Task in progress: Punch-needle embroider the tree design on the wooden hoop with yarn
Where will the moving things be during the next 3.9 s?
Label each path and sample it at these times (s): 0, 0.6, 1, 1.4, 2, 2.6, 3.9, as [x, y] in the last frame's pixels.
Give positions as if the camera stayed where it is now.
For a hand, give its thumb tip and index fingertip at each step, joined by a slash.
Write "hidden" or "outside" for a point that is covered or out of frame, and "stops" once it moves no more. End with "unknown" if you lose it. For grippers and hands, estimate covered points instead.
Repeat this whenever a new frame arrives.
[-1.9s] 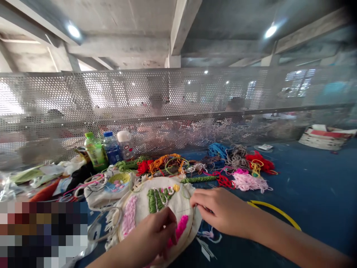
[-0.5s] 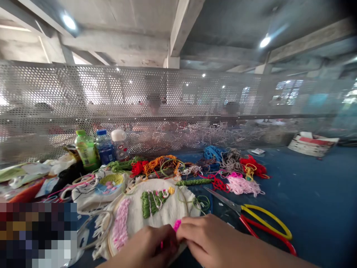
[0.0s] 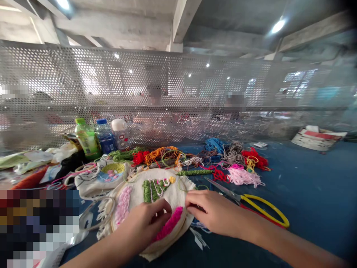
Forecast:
left hand: [170, 216]/[170, 222] [167, 207]/[167, 207] [170, 212]/[168, 210] [169, 214]/[168, 214] [170, 215]/[170, 214] [170, 216]/[170, 215] [174, 231]/[171, 235]
right hand: [190, 208]/[193, 217] [199, 196]/[199, 200] [192, 202]/[189, 205] [189, 211]/[184, 217] [189, 207]/[186, 212] [188, 212]/[187, 214] [187, 218]/[185, 219]

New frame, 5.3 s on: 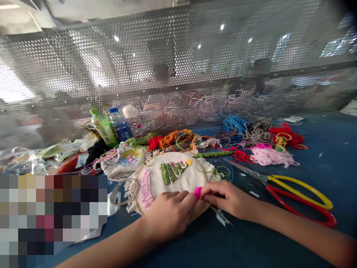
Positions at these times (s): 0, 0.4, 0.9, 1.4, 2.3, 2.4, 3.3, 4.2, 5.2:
olive green yarn strand: [204, 172] [205, 173] [205, 172] [206, 172] [205, 173] [205, 174] [202, 173] [206, 174] [209, 186]
left hand: [193, 206]/[192, 208] [191, 203]/[190, 208] [191, 201]/[190, 206] [193, 202]/[192, 205] [193, 210]/[195, 206] [196, 212]/[194, 207] [196, 213]/[197, 201] [198, 214]/[195, 212] [146, 150]/[153, 147]
right hand: [203, 198]/[201, 203] [206, 198]/[201, 203] [206, 197]/[204, 201] [203, 197]/[202, 200] [203, 201]/[212, 209] [202, 204]/[208, 212] [204, 203]/[215, 209] [205, 210]/[214, 218] outside/[172, 260]

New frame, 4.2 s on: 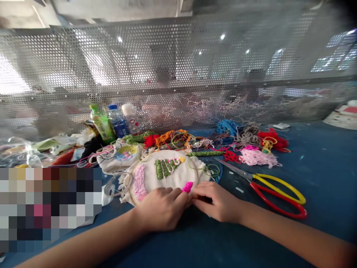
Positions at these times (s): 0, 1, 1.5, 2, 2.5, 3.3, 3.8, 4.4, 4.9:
pink punch needle: hidden [148, 180] [134, 148] [120, 159] [166, 179] hidden hidden hidden hidden
olive green yarn strand: [196, 169] [197, 178] [198, 177] [196, 171] [193, 167] [193, 165] [192, 167] [193, 169] [191, 163]
left hand: [187, 205]/[184, 204] [141, 141]/[148, 139] [118, 128]/[121, 123] [132, 134]/[134, 136] [177, 180]/[178, 182] [177, 187]/[174, 191] [177, 189]/[175, 193] [181, 193]/[179, 195] [175, 186]/[171, 190]
right hand: [193, 201]/[200, 209] [168, 253]/[159, 242] [186, 218]/[196, 246] [195, 191]/[190, 202] [199, 182]/[199, 180] [197, 181]/[197, 180] [195, 185]/[194, 186] [184, 189]/[186, 194] [198, 184]/[193, 183]

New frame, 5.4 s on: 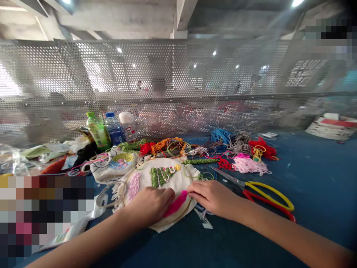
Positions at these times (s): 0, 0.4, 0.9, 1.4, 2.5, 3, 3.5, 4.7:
left hand: [172, 198]/[168, 201] [174, 199]/[169, 204] [172, 205]/[171, 208] [171, 202]/[171, 206] [177, 213]/[172, 213] stops
right hand: [189, 195]/[188, 198] [194, 194]/[197, 198] [191, 199]/[192, 204] [194, 198]/[197, 205] [185, 205]/[185, 215] [186, 206]/[187, 213] [191, 203]/[195, 210] [191, 207]/[198, 215]

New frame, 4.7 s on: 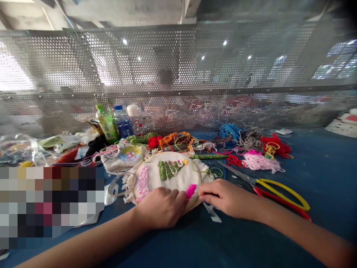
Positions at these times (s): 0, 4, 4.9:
pink punch needle: hidden [171, 190] [182, 182]
left hand: [185, 204]/[181, 204] [172, 189]/[170, 185] [180, 185]/[176, 187]
right hand: [201, 200]/[207, 208] [201, 184]/[199, 187] [199, 184]/[198, 189]

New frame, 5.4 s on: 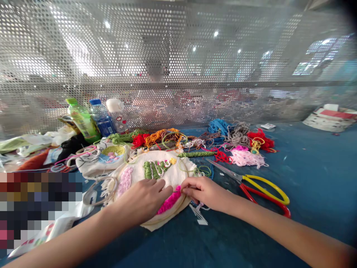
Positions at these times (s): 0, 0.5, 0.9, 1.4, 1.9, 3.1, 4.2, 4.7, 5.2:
pink punch needle: [168, 186] [168, 185] [168, 187] [141, 172] [150, 185] [156, 181] [162, 197] [163, 199] [164, 199]
olive green yarn strand: [186, 169] [185, 170] [184, 170] [183, 169] [182, 184] [183, 174] [185, 176] [182, 172] [183, 174]
left hand: [162, 195]/[164, 196] [159, 186]/[159, 190] [159, 191]/[158, 195] [153, 170]/[152, 176] [148, 160]/[150, 162] [165, 179]/[168, 184] [174, 195]/[173, 205] [176, 199]/[176, 208] [175, 198]/[171, 210]
right hand: [182, 191]/[179, 194] [187, 182]/[190, 189] [183, 185]/[189, 193] [186, 183]/[183, 187] [166, 246]/[150, 243] [196, 169]/[195, 172] [197, 175]/[197, 178] [187, 187]/[182, 184] [180, 192]/[173, 201]

